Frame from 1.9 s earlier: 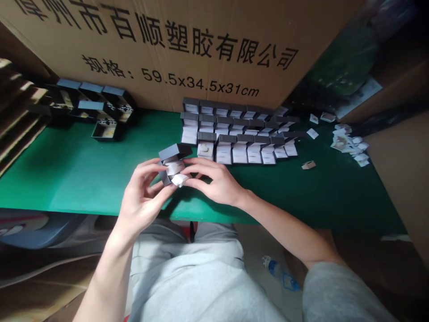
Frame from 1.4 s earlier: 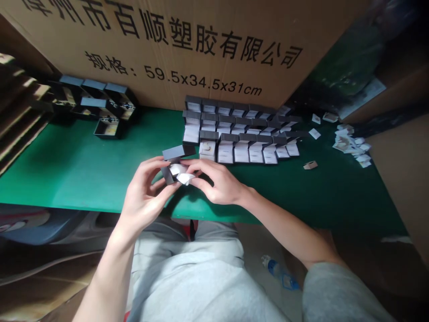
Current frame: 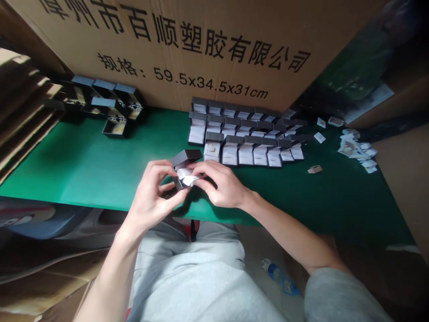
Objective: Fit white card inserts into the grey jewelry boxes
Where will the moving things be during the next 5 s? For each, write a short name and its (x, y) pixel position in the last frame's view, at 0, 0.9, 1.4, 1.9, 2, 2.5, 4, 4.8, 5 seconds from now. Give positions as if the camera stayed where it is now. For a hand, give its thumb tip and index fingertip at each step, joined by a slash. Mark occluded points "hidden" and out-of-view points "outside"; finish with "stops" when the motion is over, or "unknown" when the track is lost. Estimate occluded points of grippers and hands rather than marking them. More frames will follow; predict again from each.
left hand: (187, 191)/(177, 177) (187, 192)/(177, 176) (184, 190)/(173, 178) (183, 188)/(173, 177) (183, 189)/(173, 178) (186, 190)/(172, 177) (182, 184)/(180, 174) (177, 178)/(172, 177) (171, 171)/(166, 173)
right hand: (195, 180)/(193, 181) (192, 181)/(189, 181) (188, 184)/(185, 176) (188, 183)/(188, 174) (189, 183)/(188, 174) (190, 181)/(185, 176) (187, 178)/(190, 175) (186, 186)/(183, 181) (190, 182)/(182, 181)

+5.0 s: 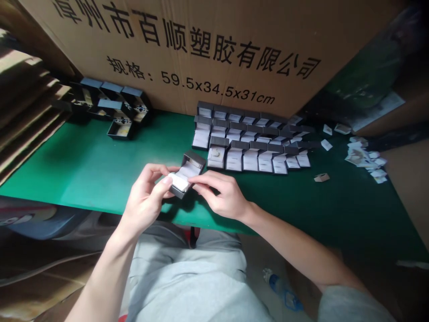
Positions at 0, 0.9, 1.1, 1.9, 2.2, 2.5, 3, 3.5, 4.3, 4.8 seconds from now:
left hand: (175, 175)/(169, 177) (188, 188)/(177, 180) (185, 185)/(181, 170) (187, 193)/(190, 183) (186, 194)/(191, 182) (184, 194)/(194, 183) (184, 188)/(187, 179) (188, 193)/(188, 181) (174, 189)/(174, 173) (182, 195)/(167, 179)
right hand: (194, 187)/(186, 186) (198, 193)/(190, 196) (194, 195)/(187, 197) (194, 190)/(189, 189) (192, 191)/(187, 191) (191, 192)/(188, 195) (192, 192)/(181, 188) (191, 193)/(183, 192) (187, 186)/(192, 192) (187, 189)/(197, 199)

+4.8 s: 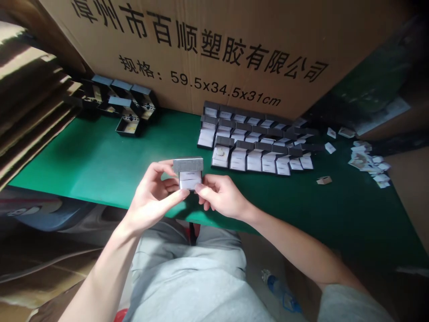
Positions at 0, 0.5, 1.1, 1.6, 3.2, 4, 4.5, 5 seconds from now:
left hand: (187, 191)/(173, 176) (188, 182)/(187, 172) (185, 182)/(185, 181) (195, 189)/(187, 185) (191, 189)/(175, 162) (191, 182)/(184, 152) (188, 181)/(183, 153) (187, 183)/(183, 154)

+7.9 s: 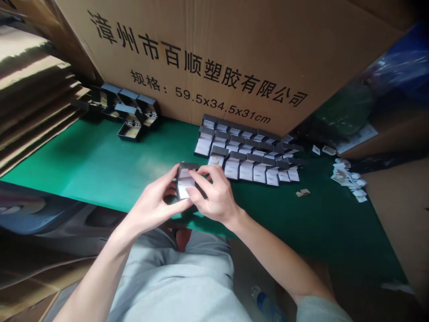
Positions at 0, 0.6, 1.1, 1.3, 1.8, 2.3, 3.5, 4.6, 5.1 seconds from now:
white lid card insert: (188, 173) (189, 172) (188, 172) (192, 171) (198, 160) (201, 156) (200, 153) stops
left hand: (191, 197)/(182, 166) (190, 198)/(182, 166) (191, 196)/(182, 163) (190, 193)/(183, 163) (182, 182)/(183, 169) (188, 186)/(192, 181) (191, 188)/(194, 181) (207, 190)/(210, 187) (207, 189)/(211, 182)
right hand: (187, 187)/(186, 173) (186, 188)/(182, 175) (187, 186)/(184, 178) (185, 189)/(185, 189) (190, 184)/(185, 179) (197, 179)/(191, 173) (198, 180)/(193, 168) (214, 170)/(217, 183) (216, 167)/(214, 168)

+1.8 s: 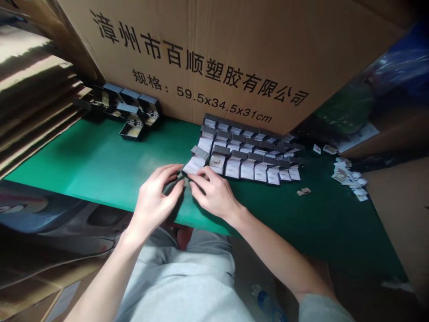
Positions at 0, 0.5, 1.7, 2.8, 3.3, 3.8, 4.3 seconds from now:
left hand: (184, 180)/(185, 168) (190, 185)/(194, 180) (192, 187)/(196, 180) (209, 189)/(211, 186) (209, 188)/(212, 181) (209, 188)/(215, 173) (208, 189)/(214, 177)
right hand: (192, 183)/(187, 178) (198, 178)/(192, 172) (199, 179)/(194, 167) (216, 169)/(219, 181) (217, 166)/(215, 167) (222, 164)/(219, 155) (221, 165)/(216, 158)

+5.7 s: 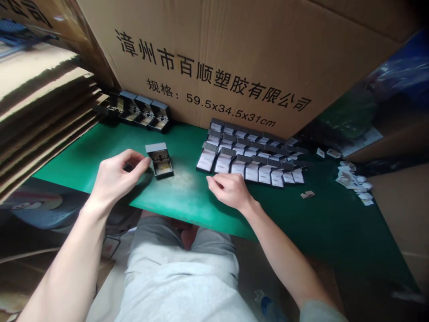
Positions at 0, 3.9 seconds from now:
right hand: (210, 177)/(219, 192) (318, 181)/(319, 176)

